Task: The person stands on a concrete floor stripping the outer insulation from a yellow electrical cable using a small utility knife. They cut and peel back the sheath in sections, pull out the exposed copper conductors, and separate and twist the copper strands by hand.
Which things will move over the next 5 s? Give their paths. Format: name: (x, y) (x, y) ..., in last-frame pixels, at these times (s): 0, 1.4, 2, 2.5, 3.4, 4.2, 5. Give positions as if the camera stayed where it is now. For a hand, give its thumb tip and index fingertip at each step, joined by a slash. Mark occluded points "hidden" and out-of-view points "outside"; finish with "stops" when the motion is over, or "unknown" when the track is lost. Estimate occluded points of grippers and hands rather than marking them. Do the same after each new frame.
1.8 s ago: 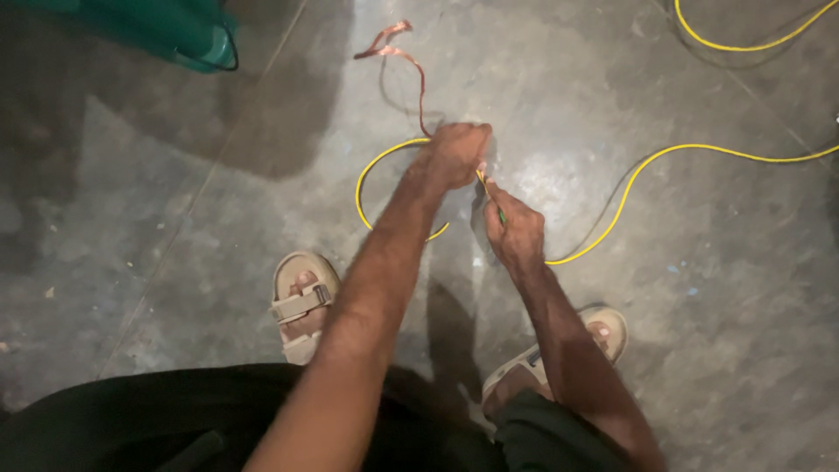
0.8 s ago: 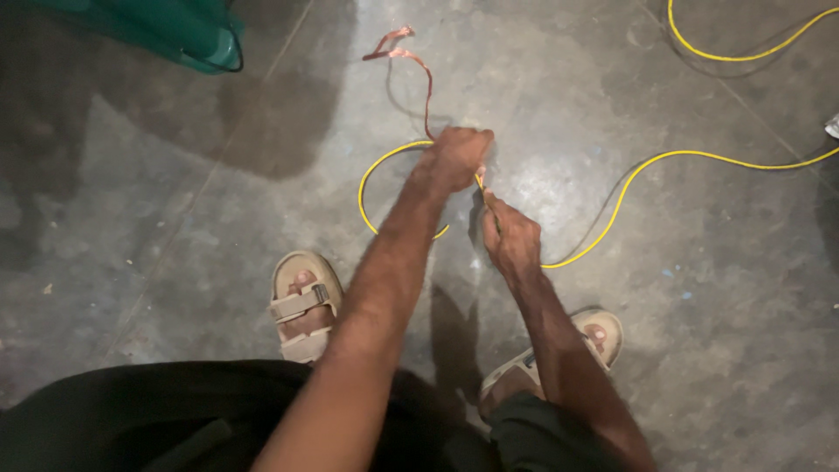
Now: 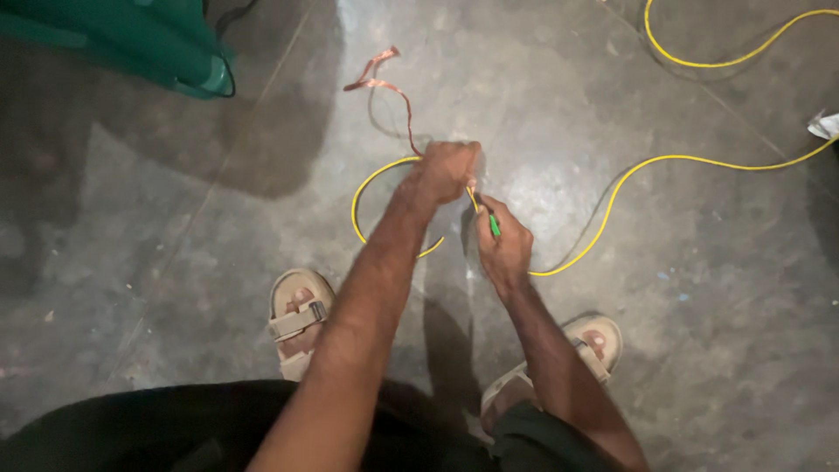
yellow electrical cable with exposed copper: (623, 180) (627, 179) (671, 159) (662, 163) (656, 160) (657, 141) (671, 163)
green-handled utility knife: (492, 222) (496, 231) (512, 222) (501, 221) (491, 216) (476, 180) (499, 203)
left hand: (474, 180)/(471, 158) (467, 176)/(468, 164) (500, 171)/(481, 158) (487, 168)/(468, 158) (490, 164)/(477, 148) (489, 152)/(473, 134) (500, 172)/(480, 160)
right hand: (483, 210)/(485, 194) (489, 221)/(492, 206) (509, 215)/(514, 197) (495, 210)/(499, 195) (489, 206)/(490, 194) (483, 198)/(490, 177) (502, 212)/(504, 193)

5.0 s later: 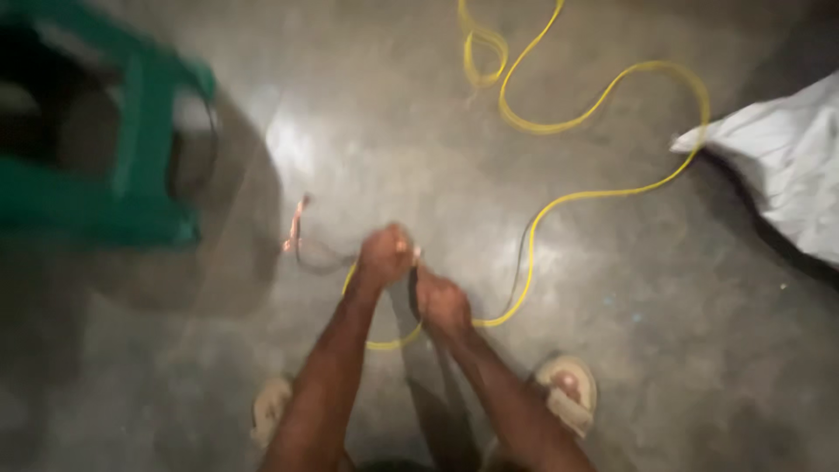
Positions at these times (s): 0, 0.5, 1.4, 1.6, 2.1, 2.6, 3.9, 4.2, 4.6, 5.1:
yellow electrical cable with exposed copper: (539, 216) (531, 222) (530, 222) (530, 222) (534, 229) (541, 224) (580, 374) (571, 373) (552, 355) (534, 341)
green-handled utility knife: (419, 280) (429, 290) (437, 298) (437, 299) (446, 313) (477, 285) (449, 351) stops
left hand: (419, 256)/(402, 250) (421, 243)/(406, 237) (426, 240)/(410, 234) (426, 239)/(411, 233) (425, 236)/(410, 230) (424, 250)/(411, 240) (302, 332)/(288, 323) (321, 286)/(331, 287) (273, 194)/(316, 210) (269, 154)/(296, 183)
right hand: (420, 288)/(417, 272) (425, 281)/(418, 261) (430, 284)/(429, 283) (433, 289)/(427, 273) (437, 299)/(433, 285) (473, 296)/(479, 272) (335, 321)/(336, 285) (330, 303)/(324, 270) (304, 296)/(284, 258) (331, 296)/(299, 284)

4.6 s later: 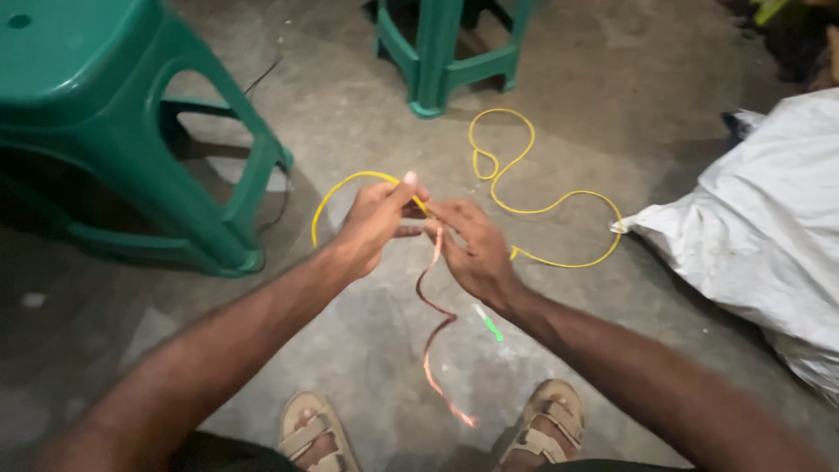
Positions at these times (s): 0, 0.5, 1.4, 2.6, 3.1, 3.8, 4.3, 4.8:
yellow electrical cable with exposed copper: (577, 265) (562, 273) (562, 294) (565, 290) (565, 290) (575, 290) (585, 293) (583, 296)
left hand: (411, 179)/(425, 198) (390, 171)/(399, 193) (410, 200)/(396, 187) (415, 226)/(394, 235) (430, 238)/(417, 225) (405, 205)/(397, 203) (423, 228)/(418, 223) (425, 266)/(454, 247)
right hand: (431, 229)/(424, 204) (439, 238)/(425, 225) (442, 235)/(434, 222) (429, 241)/(432, 238) (427, 253)/(427, 237) (428, 255)/(429, 254) (426, 243)/(430, 250) (437, 248)/(438, 250)

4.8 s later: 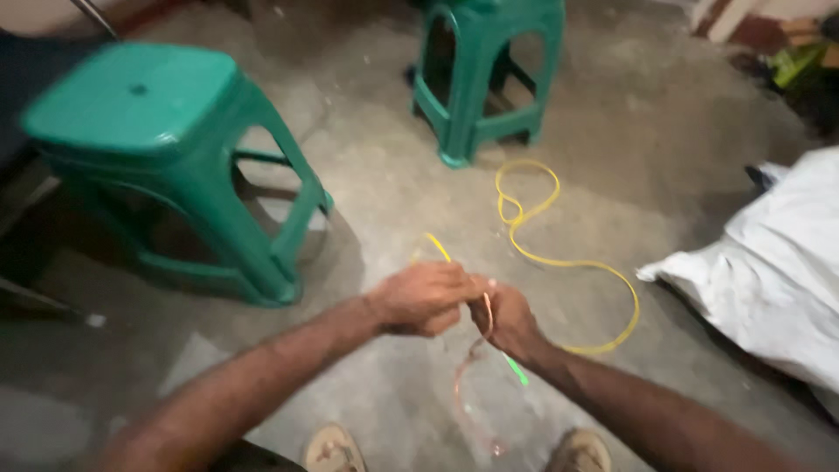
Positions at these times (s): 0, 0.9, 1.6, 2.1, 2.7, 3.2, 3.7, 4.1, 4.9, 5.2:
yellow electrical cable with exposed copper: (613, 344) (623, 333) (617, 331) (615, 333) (610, 329) (611, 325) (613, 326) (603, 338) (621, 334) (629, 329)
left hand: (454, 307)/(483, 289) (426, 279)/(438, 277) (446, 279)/(438, 290) (442, 277)/(436, 278) (444, 275)/(442, 275) (448, 280)/(445, 276) (448, 284)/(446, 281) (447, 282)/(446, 281) (446, 287)/(443, 288) (441, 289)/(445, 285)
right hand: (465, 291)/(466, 293) (474, 268)/(460, 276) (459, 286)/(462, 282) (464, 270)/(463, 252) (460, 280)/(459, 288) (469, 275)/(457, 295) (462, 279)/(464, 292) (459, 284)/(463, 283) (456, 292)/(466, 298) (462, 288)/(452, 303)

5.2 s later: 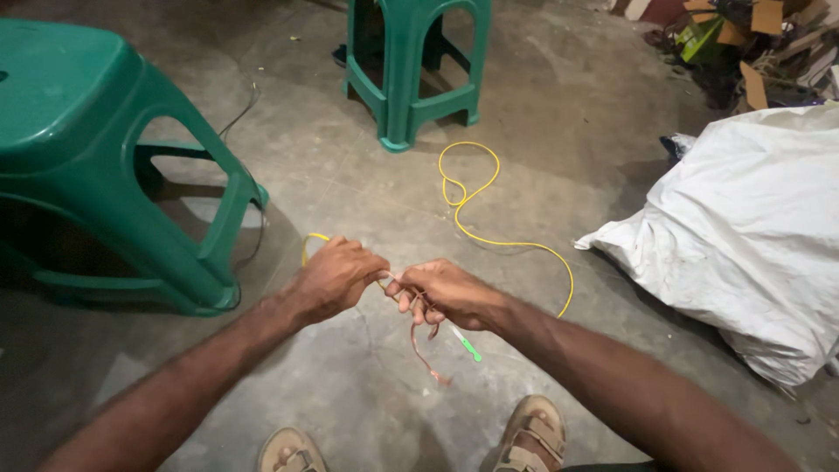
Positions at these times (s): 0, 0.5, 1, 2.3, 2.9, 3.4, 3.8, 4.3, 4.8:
yellow electrical cable with exposed copper: (568, 302) (563, 303) (562, 289) (543, 323) (563, 312) (567, 308) (531, 340) (535, 355) (521, 345)
left hand: (380, 280)/(384, 275) (376, 275)/(380, 268) (370, 249)/(375, 246) (365, 274)/(363, 274) (345, 271)/(339, 268) (327, 278)/(325, 273) (332, 261)/(316, 255) (454, 319)/(444, 319) (399, 327)/(395, 328)
right hand: (401, 277)/(393, 293) (414, 267)/(413, 282) (406, 263)/(414, 278) (445, 294)/(450, 302) (403, 283)/(383, 273) (386, 307)/(375, 293) (411, 284)/(414, 281) (450, 246)/(424, 221) (473, 363)/(473, 353)

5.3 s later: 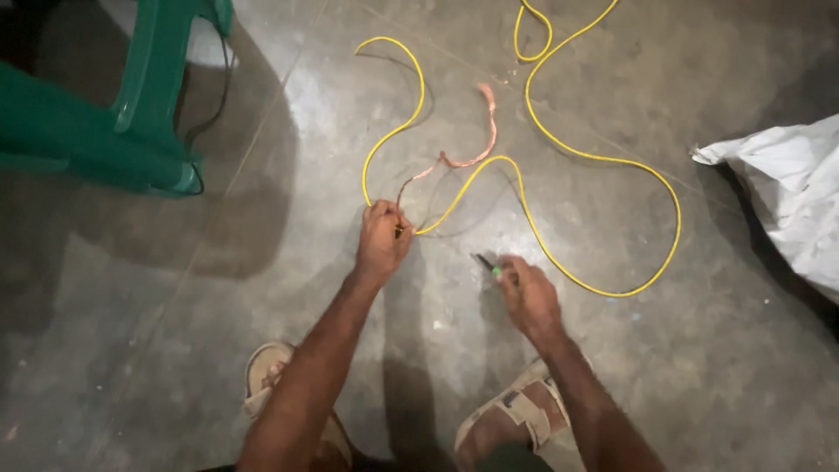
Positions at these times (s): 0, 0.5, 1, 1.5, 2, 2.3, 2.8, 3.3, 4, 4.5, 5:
yellow electrical cable with exposed copper: (590, 288) (625, 316) (625, 315) (604, 302) (599, 300) (601, 299) (598, 297) (582, 288) (577, 284) stops
green-handled utility knife: (494, 269) (504, 201) (492, 280) (437, 255) (430, 270) (429, 269) (434, 266) (427, 247) (424, 245) (419, 250) (417, 247)
left hand: (409, 228)/(404, 227) (391, 228)/(384, 228) (404, 216)/(395, 216) (398, 221)/(390, 223) (386, 194)/(399, 215) (393, 179)/(390, 168) (400, 229)/(402, 222) (396, 225)/(392, 225) (397, 218)/(392, 222) (400, 217)/(398, 215) (397, 223)/(402, 211)
right hand: (501, 277)/(503, 263) (496, 205)/(505, 199) (494, 284)/(501, 283) (430, 254)/(431, 247) (422, 268)/(426, 263) (424, 269)/(426, 263) (425, 260)/(428, 253) (419, 239)/(421, 230) (416, 241)/(415, 226) (411, 244)/(407, 228) (410, 242)/(407, 228)

